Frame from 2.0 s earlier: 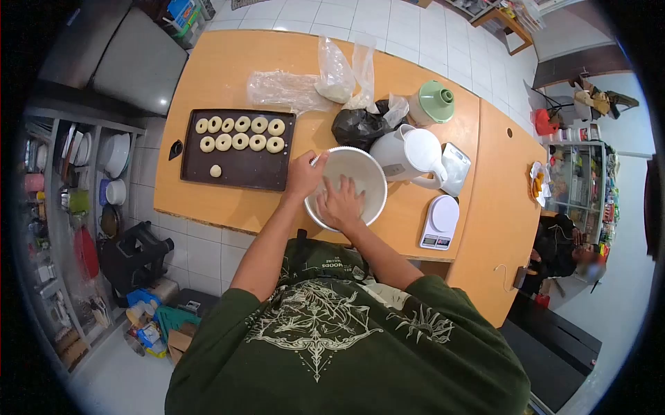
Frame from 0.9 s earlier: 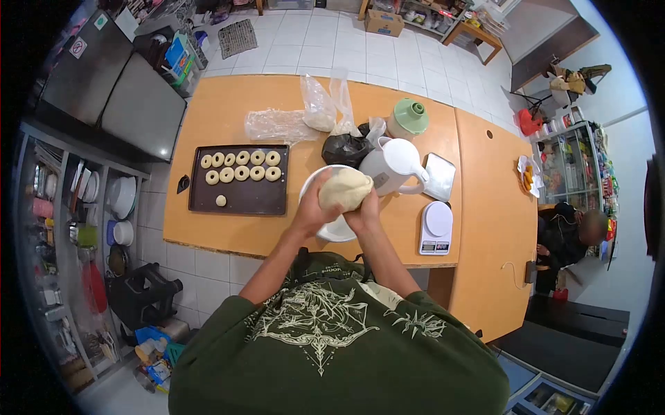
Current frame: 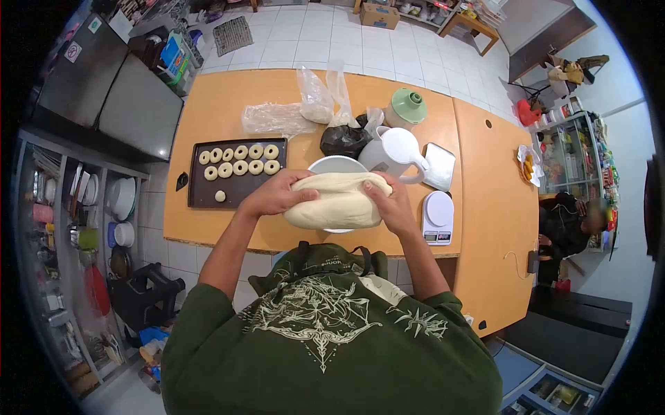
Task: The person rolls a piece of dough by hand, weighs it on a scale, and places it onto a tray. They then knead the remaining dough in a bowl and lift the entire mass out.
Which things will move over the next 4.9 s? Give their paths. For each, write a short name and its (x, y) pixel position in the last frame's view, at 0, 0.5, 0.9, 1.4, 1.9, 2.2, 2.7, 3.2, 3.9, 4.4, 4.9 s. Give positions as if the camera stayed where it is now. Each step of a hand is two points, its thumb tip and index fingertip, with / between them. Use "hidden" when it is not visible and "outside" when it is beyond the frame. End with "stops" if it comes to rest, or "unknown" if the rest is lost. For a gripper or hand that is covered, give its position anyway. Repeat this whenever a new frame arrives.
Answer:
large lump of pale dough: (336, 200) (336, 200) (319, 208) (329, 190) (330, 209) (339, 184) (335, 187) (329, 191) (324, 201) (336, 188) (331, 192)
left hand: (318, 192)/(323, 183) (311, 163)/(341, 166) (301, 172)/(334, 166) (303, 158)/(316, 168) (285, 159)/(297, 181) (312, 172)/(319, 158) (303, 150)/(325, 154) (282, 153)/(314, 155) (302, 167)/(332, 163) (319, 164)/(331, 161) (295, 158)/(312, 159)
right hand: (363, 185)/(361, 177) (374, 170)/(338, 169) (347, 171)/(327, 175) (317, 201)/(346, 165) (338, 215)/(343, 193) (347, 184)/(358, 171) (359, 164)/(353, 160) (375, 158)/(364, 164) (347, 158)/(354, 146) (341, 185)/(356, 165) (359, 179)/(355, 176)

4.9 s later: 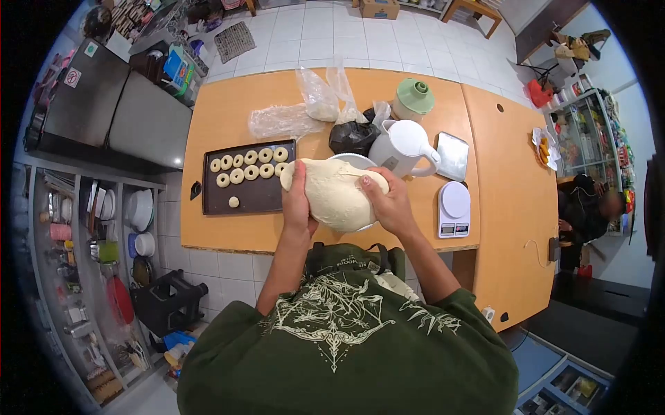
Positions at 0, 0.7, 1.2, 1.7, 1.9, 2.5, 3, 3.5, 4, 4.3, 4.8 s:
large lump of pale dough: (337, 193) (349, 198) (331, 189) (329, 189) (326, 192) (347, 196) (332, 183) (336, 191) (352, 193) (347, 191) (353, 206)
left hand: (298, 161)/(316, 160) (318, 165)/(349, 163) (302, 169)/(327, 163) (289, 161)/(315, 159) (284, 161)/(307, 160) (317, 167)/(352, 165) (301, 166)/(329, 159) (304, 166)/(333, 159) (330, 176)/(332, 171) (326, 179)/(320, 180) (319, 164)/(315, 169)
right hand: (363, 178)/(360, 174) (383, 159)/(362, 169) (347, 180)/(348, 170) (343, 187)/(346, 169) (349, 187)/(347, 174) (378, 164)/(357, 169) (345, 185)/(351, 175) (341, 193)/(350, 165) (355, 190)/(354, 174) (343, 187)/(353, 166) (328, 195)/(334, 188)

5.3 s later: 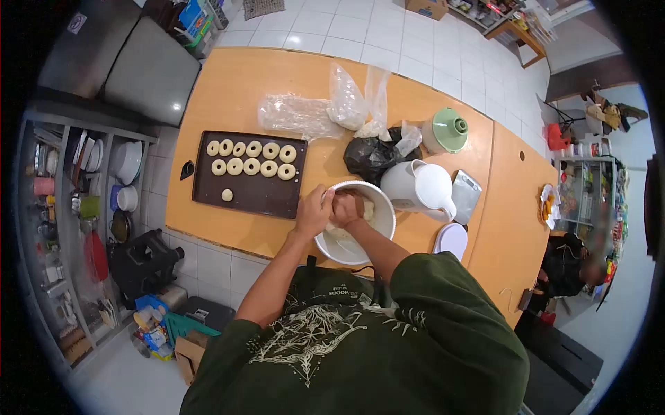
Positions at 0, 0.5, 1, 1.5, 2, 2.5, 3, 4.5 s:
large lump of pale dough: (349, 218) (345, 219) (338, 236) (347, 233) (339, 224) (346, 240) (351, 228) (345, 233)
right hand: (325, 197)/(328, 198) (357, 194)/(360, 191) (345, 231)/(345, 224) (327, 213)/(332, 202) (338, 190)/(339, 191) (339, 235)/(345, 232) (333, 215)/(338, 213) (334, 226)/(337, 218)

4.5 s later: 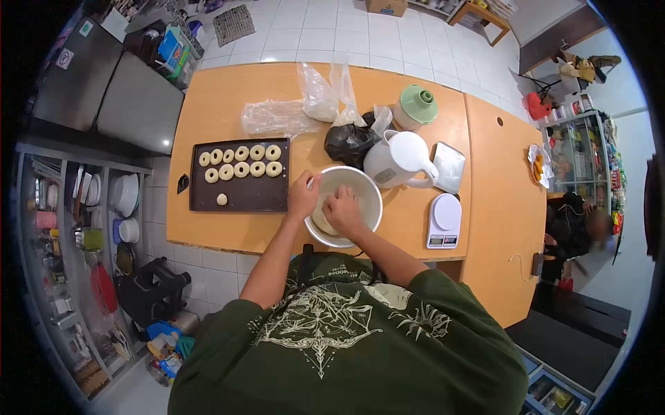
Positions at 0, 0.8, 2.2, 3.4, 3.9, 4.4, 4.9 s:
right hand: (323, 208)/(326, 201) (324, 186)/(325, 181) (329, 172)/(321, 179) (312, 203)/(317, 191) (322, 179)/(319, 182) (327, 212)/(332, 210) (321, 205)/(330, 204)

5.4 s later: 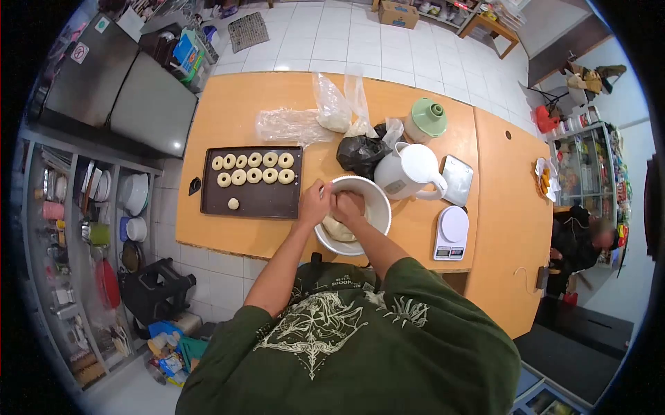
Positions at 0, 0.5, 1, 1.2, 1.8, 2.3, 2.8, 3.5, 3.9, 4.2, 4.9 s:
clear pitcher with white lid: (408, 170) (408, 170) (408, 170) (408, 170) (408, 170) (408, 170) (405, 173) (408, 179) (419, 196) (420, 208) (415, 207)
right hand: (330, 196)/(335, 198) (345, 207)/(348, 208) (331, 218)/(336, 218) (331, 208)/(337, 209) (332, 198)/(337, 197) (405, 192)/(403, 192) (446, 179)/(428, 188) (446, 186)/(435, 191) (459, 197)/(450, 208) (457, 205)/(451, 221) (445, 201)/(443, 208)

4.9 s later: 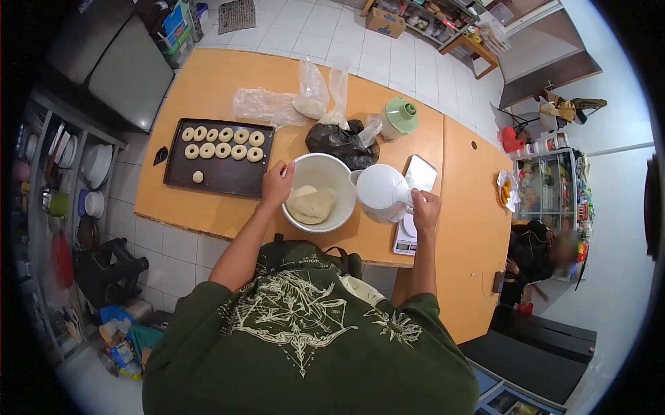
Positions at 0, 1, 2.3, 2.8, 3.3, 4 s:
clear pitcher with white lid: (382, 193) (380, 189) (379, 188) (379, 187) (384, 182) (386, 169)
right hand: (413, 188)/(409, 196) (405, 178)/(407, 186) (407, 174)/(408, 181) (409, 174)/(409, 185) (427, 182)/(418, 188) (429, 175)/(420, 177)

